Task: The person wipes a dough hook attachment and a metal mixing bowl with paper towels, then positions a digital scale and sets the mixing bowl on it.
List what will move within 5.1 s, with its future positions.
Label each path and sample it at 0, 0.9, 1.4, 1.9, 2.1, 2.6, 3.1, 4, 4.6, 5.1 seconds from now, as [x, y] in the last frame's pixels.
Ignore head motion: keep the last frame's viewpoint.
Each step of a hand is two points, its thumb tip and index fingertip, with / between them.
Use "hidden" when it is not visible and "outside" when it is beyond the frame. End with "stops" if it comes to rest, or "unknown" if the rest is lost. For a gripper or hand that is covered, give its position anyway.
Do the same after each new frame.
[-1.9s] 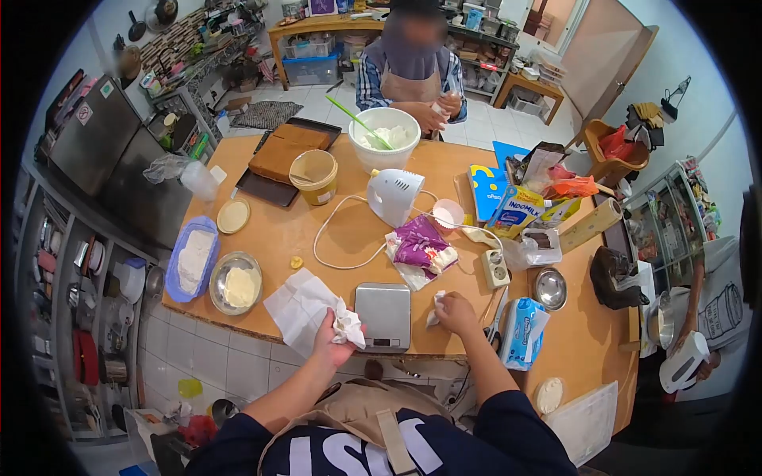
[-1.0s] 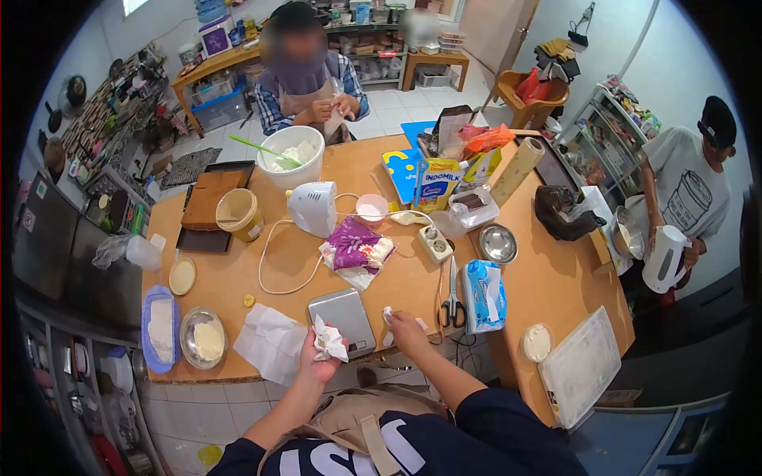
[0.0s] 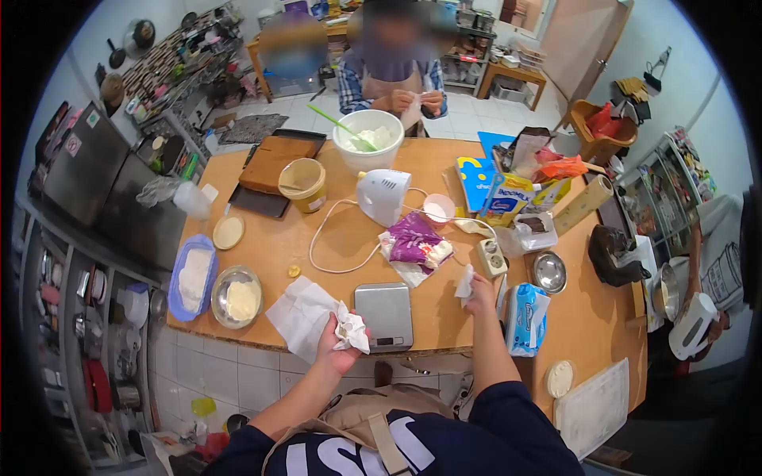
large crumpled white tissue wad: [351, 330] [295, 364] [231, 416] [200, 425] [187, 418] [173, 399] outside [191, 434] [225, 422] [208, 457]
small white tissue: [464, 283] [424, 327] [380, 332] [194, 431] [191, 412] hidden hidden hidden hidden hidden
white paper towel sheet: [301, 315] [301, 315] [301, 315] [301, 315] [301, 315] [301, 315] [301, 315] [301, 315] [292, 341] [237, 399]
left hand: [329, 314]/[350, 313] [272, 350]/[287, 345] [213, 404]/[222, 402] [189, 419]/[196, 415] [171, 409]/[183, 407] [154, 388]/[161, 391] outside [175, 414]/[177, 424] [205, 402]/[209, 412] [189, 446]/[195, 452]
right hand: [470, 274]/[466, 273] [429, 330]/[425, 324] [382, 329]/[378, 319] [194, 445]/[182, 436] [188, 433]/[175, 422] [272, 274]/[269, 263] [282, 248]/[282, 244] [371, 378]/[371, 379] [297, 349]/[294, 338] [225, 394]/[224, 389]

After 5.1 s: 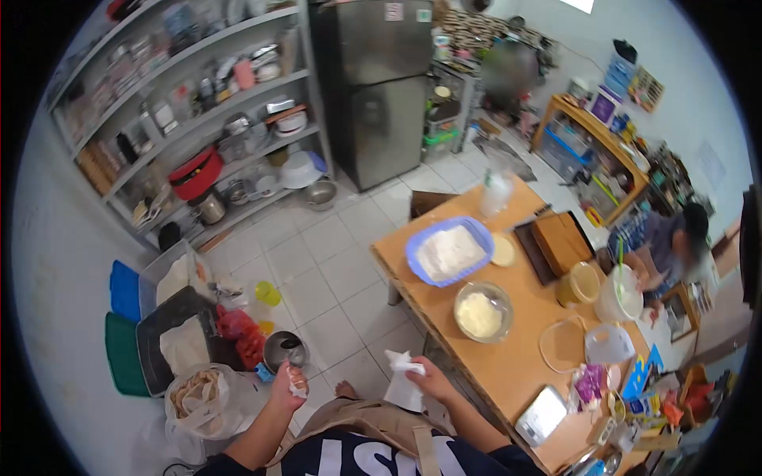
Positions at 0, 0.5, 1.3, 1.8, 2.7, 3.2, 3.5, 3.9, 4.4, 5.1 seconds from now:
large crumpled white tissue wad: [296, 387] [232, 330] [268, 208] [325, 173] [419, 214] [422, 197] [427, 201] [413, 188] [364, 163] [343, 169]
white paper towel sheet: [404, 381] [364, 306] [356, 199] [367, 235] [348, 333] [292, 269] [275, 265] [293, 264] [320, 254] [271, 232]
left hand: [284, 358]/[287, 371] [218, 308]/[220, 317] [267, 189]/[265, 194] [346, 161]/[342, 166] [438, 224]/[433, 225] [447, 203]/[439, 204] [452, 202]/[446, 202] [438, 189]/[431, 189] [384, 157]/[378, 158] [359, 180]/[354, 176]
right hand: [407, 373]/[408, 366] [360, 299]/[361, 294] [355, 188]/[357, 188] [368, 224]/[376, 225] [347, 331]/[352, 336] [289, 266]/[291, 277] [271, 262]/[274, 272] [290, 261]/[294, 270] [320, 246]/[326, 252] [267, 231]/[270, 237]

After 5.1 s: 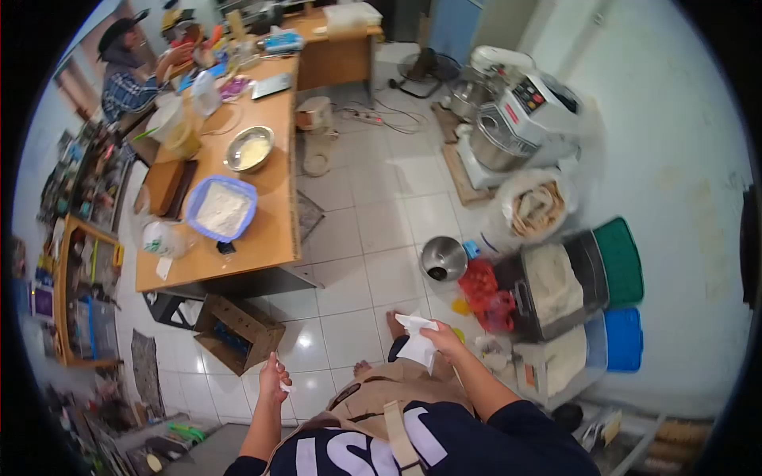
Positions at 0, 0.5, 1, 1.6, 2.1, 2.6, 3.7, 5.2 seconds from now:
large crumpled white tissue wad: [285, 384] [389, 341] [469, 314] [469, 308] [475, 306] hidden [480, 306] [443, 297]
white paper towel sheet: [417, 338] [504, 389] [523, 405] [505, 407] [489, 423] [411, 457] [440, 454] [441, 454]
red plastic bag with packaging inside: [498, 312] [498, 312] [498, 312] [498, 312] [498, 312] [499, 315] [491, 322] [440, 303]
left hand: [272, 353]/[275, 363] [405, 310]/[399, 318] [487, 298]/[480, 303] [487, 301]/[481, 302] [493, 301]/[487, 303] [500, 312]/[500, 308] [497, 311]/[495, 312] [456, 287]/[454, 297]
right hand: [420, 330]/[418, 326] [514, 385]/[514, 380] [529, 405]/[531, 402] [510, 409]/[512, 408] [493, 425]/[495, 424] [419, 463]/[419, 461] [446, 460]/[447, 459] [444, 457]/[446, 456]

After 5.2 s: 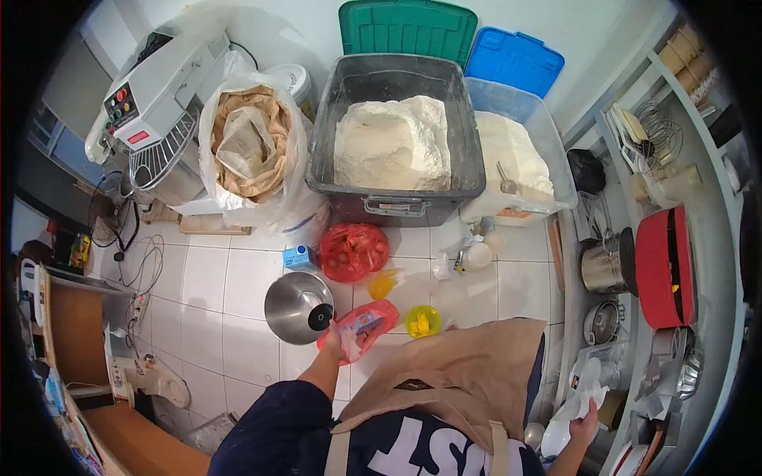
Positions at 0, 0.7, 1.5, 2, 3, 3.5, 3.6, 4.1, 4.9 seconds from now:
white paper towel sheet: [583, 402] [586, 383] [573, 412] [576, 413] [598, 377] [591, 367] [582, 345] [393, 313] [396, 375]
red plastic bag with packaging inside: [363, 327] [364, 323] [421, 273] [429, 239] stops
metal dough hook with black disc: [319, 317] [319, 317] [319, 317] [319, 313] [319, 308] [310, 307] [302, 306] [312, 322] [404, 398]
left hand: [338, 320]/[355, 326] [344, 325]/[336, 335] [409, 243]/[419, 251] [342, 264]/[327, 255] [336, 318]/[333, 314] [299, 313]/[290, 311] [292, 310]/[287, 304] [273, 310]/[302, 308] [339, 349]/[380, 351]
right hand: [590, 401]/[590, 394] [597, 385]/[593, 377] [587, 407]/[584, 400] [595, 402]/[592, 395] [626, 369]/[617, 358] [617, 350]/[609, 341] [605, 341]/[596, 332] [405, 299]/[398, 280] [392, 390]/[391, 363]

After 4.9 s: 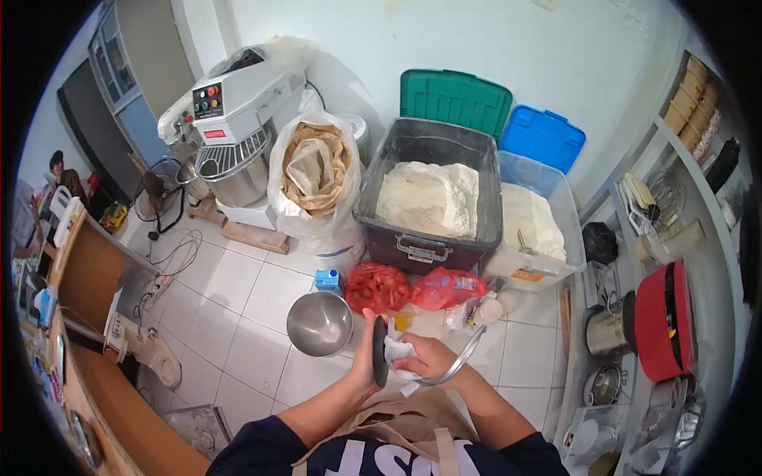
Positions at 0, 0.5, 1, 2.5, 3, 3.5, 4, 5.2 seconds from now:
white paper towel sheet: [400, 355] [457, 387] [482, 385] [377, 340] [350, 335] [330, 327] [330, 339] [332, 325]
small yellow cap: hidden hidden hidden hidden [335, 317] [319, 313] [314, 316] hidden
metal dough hook with black disc: [405, 355] [483, 361] [480, 381] [331, 368] [229, 377] [206, 374] [203, 395] hidden
left hand: [362, 309]/[392, 324] [449, 382]/[429, 351] [442, 428]/[437, 397] [315, 366]/[350, 359] [221, 387]/[243, 365] [200, 391]/[214, 364] [197, 410]/[205, 380] unknown
right hand: [394, 366]/[397, 345] [446, 376]/[436, 381] [484, 376]/[475, 384] [357, 360]/[354, 351] [327, 330]/[328, 323] [313, 320]/[312, 307] [310, 323]/[307, 316] [315, 319]/[313, 320]

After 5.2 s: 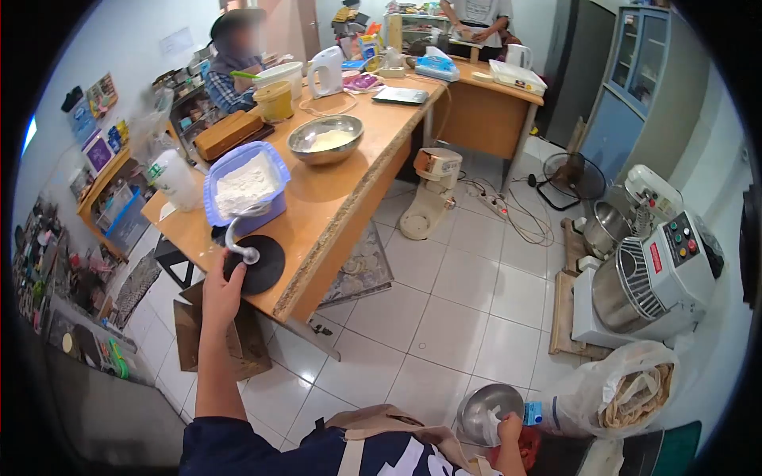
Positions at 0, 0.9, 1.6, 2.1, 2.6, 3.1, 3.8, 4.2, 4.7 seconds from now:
white paper towel sheet: [492, 426] [480, 413] [480, 413] [480, 413] [480, 413] [480, 413] [480, 413] [478, 404] [521, 380]
small yellow cap: hidden [521, 410] [444, 256] [396, 212] [357, 178] stops
large steel mixing bowl: [491, 414] [491, 414] [491, 414] [491, 414] [491, 414] [490, 414] [490, 413] [496, 406] [537, 395]
left hand: [237, 267]/[228, 249] [494, 405]/[500, 390] [432, 252]/[435, 237] [324, 173]/[326, 171] [340, 198]/[328, 175] [360, 205]/[335, 185] [365, 181]/[331, 172] [325, 162]/[320, 165] [472, 221]/[462, 211]
right hand: [505, 423]/[504, 421] [516, 412]/[525, 403] [508, 415]/[528, 402] [512, 433]/[522, 427] [483, 448]/[484, 451] [482, 443]/[487, 447] [485, 438]/[486, 439] [498, 440]/[497, 435] [549, 438]/[548, 434]

